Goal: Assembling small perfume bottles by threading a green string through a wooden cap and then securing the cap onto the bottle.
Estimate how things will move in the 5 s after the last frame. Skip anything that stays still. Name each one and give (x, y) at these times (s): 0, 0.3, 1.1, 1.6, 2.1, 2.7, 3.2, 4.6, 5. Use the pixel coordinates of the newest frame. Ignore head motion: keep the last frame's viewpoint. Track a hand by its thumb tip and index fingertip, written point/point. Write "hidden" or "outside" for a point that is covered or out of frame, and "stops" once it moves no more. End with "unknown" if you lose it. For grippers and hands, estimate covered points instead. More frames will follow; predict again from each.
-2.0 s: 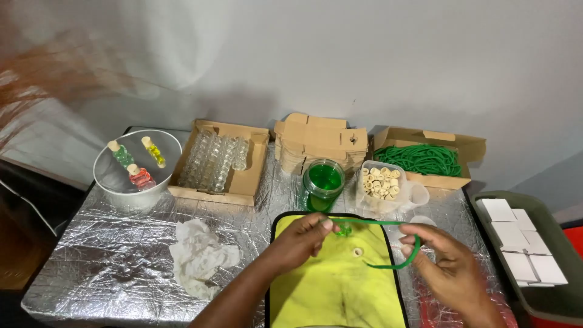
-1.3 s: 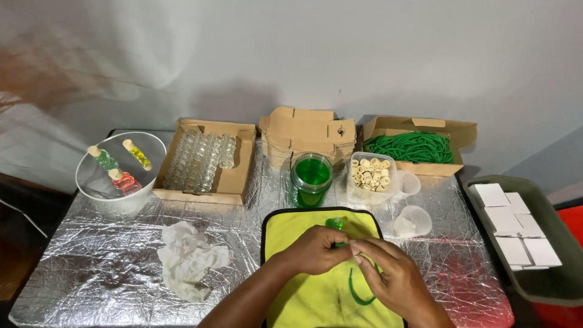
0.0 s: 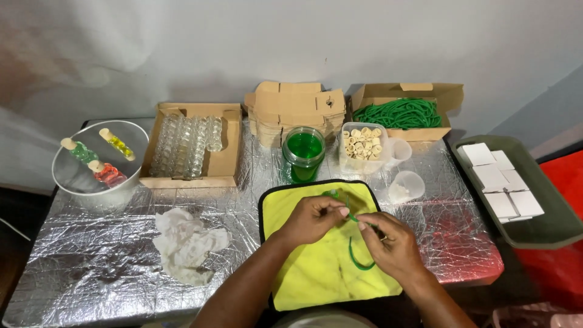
green string: (357, 221) (381, 222) (376, 224) (381, 217) (363, 190) (346, 160) (348, 154) (340, 153) (339, 153)
wooden bottle cap: hidden hidden (347, 212) (350, 203) (337, 137) (331, 121) (332, 117) stops
left hand: (346, 213)/(348, 214) (352, 204)/(348, 203) (350, 226)/(351, 208) (350, 208)/(350, 196) (337, 139)/(342, 123) (332, 132)/(336, 118) (331, 128)/(337, 115) stops
right hand: (363, 227)/(357, 218) (364, 214)/(358, 203) (381, 204)/(376, 194) (370, 209)/(369, 203) (366, 144)/(371, 139) (356, 131)/(360, 125) (353, 129)/(358, 120) (343, 131)/(345, 124) (345, 129)/(346, 118)

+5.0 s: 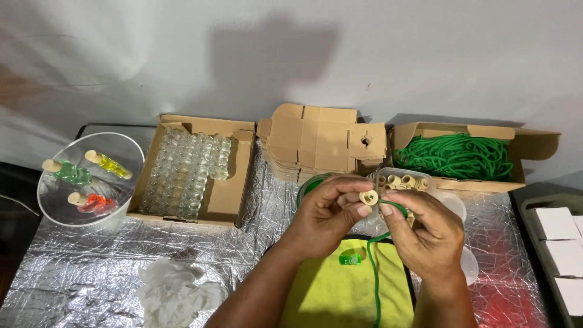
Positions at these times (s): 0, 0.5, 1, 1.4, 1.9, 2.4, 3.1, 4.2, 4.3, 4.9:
wooden bottle cap: (369, 197) (370, 199) (369, 197) (369, 197) (371, 198) (372, 202) (378, 200) (381, 210) stops
left hand: (366, 208)/(370, 189) (368, 210)/(373, 191) (368, 209)/(371, 189) (368, 210)/(371, 189) (368, 209)/(373, 190) (367, 211)/(374, 193) (370, 207)/(378, 191) (363, 210)/(366, 209) (368, 209)/(369, 209) (362, 205)/(363, 203)

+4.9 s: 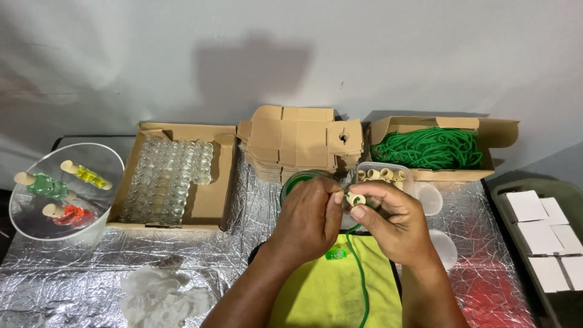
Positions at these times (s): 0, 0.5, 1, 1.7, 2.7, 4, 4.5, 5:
green string: (348, 235) (353, 230) (347, 241) (344, 236) (345, 234) (356, 226) (360, 222) (379, 212)
wooden bottle cap: (356, 200) (359, 196) (356, 199) (352, 198) (353, 205) (358, 207) (361, 205) (380, 196)
left hand: (339, 196)/(341, 195) (342, 195)/(346, 194) (343, 197)/(346, 196) (339, 187)/(345, 191) (327, 182)/(334, 182) (302, 171)/(311, 170) (289, 165)/(298, 162) (277, 159)/(287, 156)
right hand: (358, 209)/(354, 188) (359, 203)/(354, 185) (368, 197)/(350, 184) (362, 188)/(351, 187) (362, 194)/(343, 195) (365, 196)/(346, 199) (368, 194)/(349, 198) (388, 187)/(369, 190)

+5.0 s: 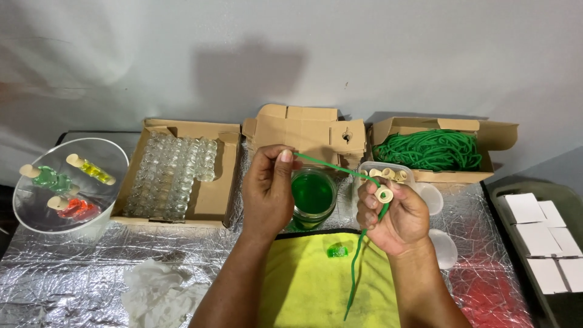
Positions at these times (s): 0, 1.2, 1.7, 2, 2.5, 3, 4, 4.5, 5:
green string: (383, 208) (375, 178) (369, 175) (370, 170) (373, 164) (371, 163) (376, 193) (378, 191) (399, 181)
wooden bottle cap: (383, 194) (386, 187) (387, 187) (394, 183) (406, 176) (413, 176) (404, 194) (410, 190) (436, 163)
left hand: (285, 154)/(294, 151) (268, 149)/(275, 146) (248, 144)/(255, 140) (248, 144)/(254, 141) (256, 144)/(261, 143) (255, 145)/(261, 144) (359, 203)/(363, 206) (355, 203)/(360, 206) (389, 226)/(399, 232)
right hand: (391, 185)/(372, 187) (395, 178)/(373, 178) (396, 178)/(375, 177) (404, 177)/(383, 173) (417, 173)/(394, 166) (424, 173)/(402, 164) (417, 185)/(391, 179) (422, 183)/(399, 176) (449, 161)/(429, 152)

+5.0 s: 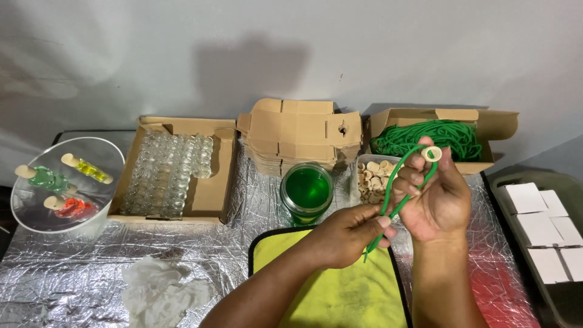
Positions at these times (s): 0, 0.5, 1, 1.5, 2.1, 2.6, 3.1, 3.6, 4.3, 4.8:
green string: (395, 173) (392, 178) (351, 243) (347, 203) (283, 160) (282, 162) (281, 167) (272, 177) stops
wooden bottle cap: (432, 154) (430, 158) (367, 207) (334, 189) (259, 160) (261, 163) (260, 167) (245, 171) stops
left hand: (386, 219)/(396, 225) (379, 226)/(379, 228) (356, 218)/(371, 190) (340, 204)/(335, 176) (261, 169)/(261, 153) (262, 172)/(258, 150) (261, 174)/(260, 151) (247, 183)/(246, 155) stops
right hand: (445, 152)/(425, 143) (444, 153)/(421, 141) (379, 199)/(366, 197) (337, 233)/(319, 194) (387, 174)/(380, 164) (378, 185)/(376, 190) (383, 190)/(381, 187) (385, 195)/(388, 196) (376, 195)/(377, 199) (390, 172)/(389, 178)

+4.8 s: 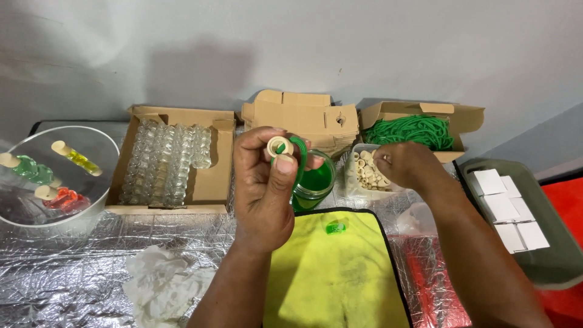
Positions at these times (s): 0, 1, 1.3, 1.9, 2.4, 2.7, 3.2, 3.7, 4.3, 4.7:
left hand: (281, 159)/(277, 134) (280, 159)/(275, 133) (279, 160)/(275, 134) (282, 164)/(274, 140) (280, 165)/(276, 141) (279, 165)/(276, 142) (281, 164)/(278, 141) (282, 165)/(280, 143) stops
right hand: (382, 161)/(380, 168) (350, 178)/(360, 191) (345, 178)/(362, 194) (347, 194)/(381, 193) (340, 200)/(371, 203) (344, 201)/(366, 197) (345, 204)/(365, 199) (347, 203)/(367, 198) (349, 207)/(371, 193) (347, 201)/(364, 195)

